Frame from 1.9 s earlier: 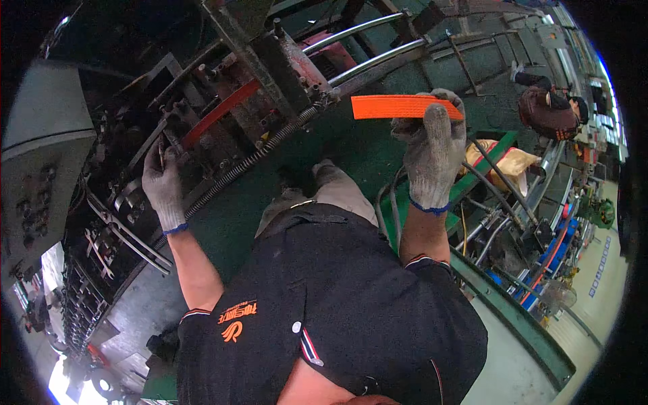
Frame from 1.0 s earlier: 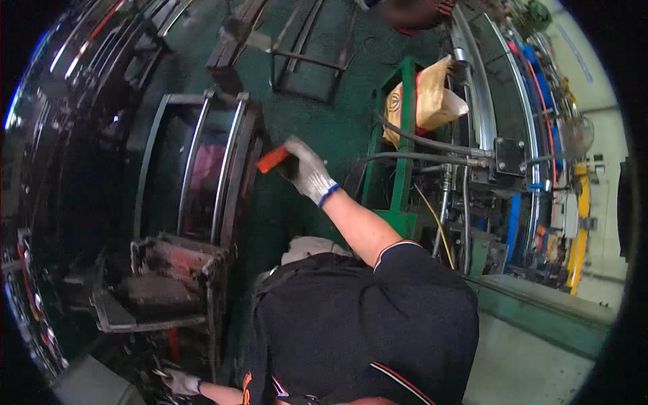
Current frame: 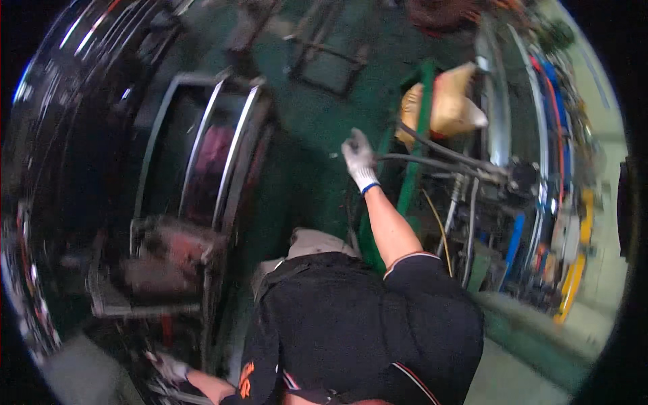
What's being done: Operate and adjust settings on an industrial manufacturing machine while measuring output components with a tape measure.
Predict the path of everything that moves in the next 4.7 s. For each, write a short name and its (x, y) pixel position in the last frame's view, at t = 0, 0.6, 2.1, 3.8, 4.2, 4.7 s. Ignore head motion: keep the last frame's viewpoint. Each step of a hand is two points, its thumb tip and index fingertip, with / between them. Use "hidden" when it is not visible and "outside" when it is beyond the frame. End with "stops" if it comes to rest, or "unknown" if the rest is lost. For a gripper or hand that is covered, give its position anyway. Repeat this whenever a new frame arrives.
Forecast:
small steel wrench: (155, 359) (162, 344) outside hidden hidden hidden
left hand: (154, 352)/(148, 355) (161, 343)/(157, 343) outside outside outside outside
right hand: (345, 145)/(355, 133) (208, 219)/(202, 206) (142, 214)/(146, 189) outside/(167, 404) outside/(160, 404) outside

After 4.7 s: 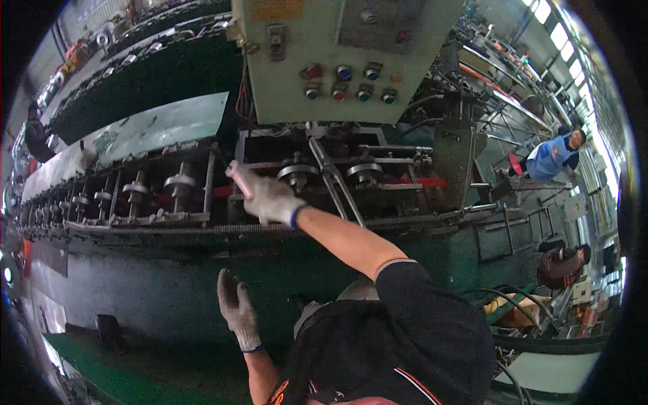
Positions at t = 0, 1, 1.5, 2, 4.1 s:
large double open-ended wrench: (246, 184) (377, 67) (327, 66) (357, 72) hidden
left hand: (241, 285)/(226, 271) (358, 54)/(340, 28) (298, 67)/(304, 46) (331, 66)/(318, 50) (313, 62)/(312, 38)
right hand: (251, 204)/(240, 173) (437, 269)/(438, 267) (425, 269)/(424, 269) (422, 267)/(423, 265) (430, 255)/(431, 256)

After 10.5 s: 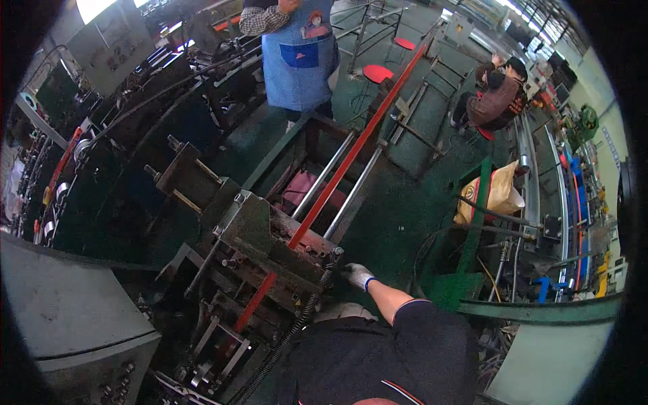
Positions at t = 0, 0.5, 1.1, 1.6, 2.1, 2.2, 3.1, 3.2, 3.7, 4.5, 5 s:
large double open-ended wrench: hidden hidden hidden (215, 364) (289, 360) (318, 343) (410, 362) (416, 386) (327, 385) (260, 370) (244, 327)
left hand: (96, 381)/(79, 383) (100, 381)/(82, 382) (104, 383)/(88, 381) (227, 365)/(218, 347) (319, 362)/(327, 348) (349, 350)/(354, 337) outside/(342, 395) outside/(336, 397) outside (269, 374)/(271, 360) (254, 328)/(253, 315)
right hand: (339, 273)/(343, 267) (340, 279)/(344, 273) (339, 279)/(343, 272) (349, 290)/(353, 282) (381, 316)/(385, 311) (381, 307)/(383, 302) (437, 176)/(442, 165) (383, 195)/(382, 179) (202, 220)/(199, 197) (204, 236)/(207, 231) (203, 235)/(208, 229)

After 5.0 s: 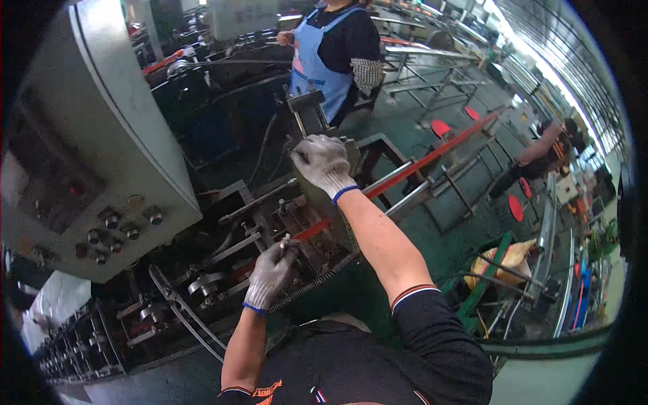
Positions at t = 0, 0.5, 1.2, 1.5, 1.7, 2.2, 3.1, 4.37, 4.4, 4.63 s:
large double open-ended wrench: (280, 251) (254, 243) (238, 250) (235, 267) (223, 245) hidden hidden hidden hidden hidden
left hand: (292, 253)/(294, 245) (259, 236)/(260, 227) (246, 241)/(237, 235) (246, 246)/(244, 238) (228, 239)/(217, 217) (104, 218)/(84, 207) (100, 207)/(70, 190) (94, 222)/(73, 204) stops
right hand: (297, 154)/(303, 153) (304, 155)/(307, 154) (292, 162)/(297, 159) (289, 160)/(291, 160) (308, 148)/(311, 146) (297, 154)/(301, 153) stops

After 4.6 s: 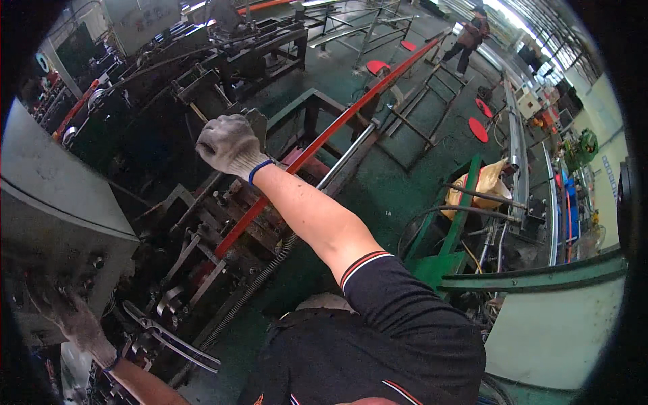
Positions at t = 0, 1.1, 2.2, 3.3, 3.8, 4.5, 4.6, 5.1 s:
large double open-ended wrench: hidden (147, 388) (148, 362) (133, 349) stops
left hand: (61, 289)/(42, 280) (146, 378)/(136, 374) (136, 346)/(129, 343) (140, 351)/(128, 343) (139, 356)/(128, 349) (142, 349)/(132, 344) (140, 350)/(130, 345) (134, 356)/(127, 346)
right hand: (201, 147)/(206, 144) (213, 128)/(218, 116) (242, 103)/(246, 95) (211, 140)/(217, 136) (210, 138)/(216, 134) (211, 138)/(217, 132) (208, 137)/(214, 131) (205, 139)/(210, 136)

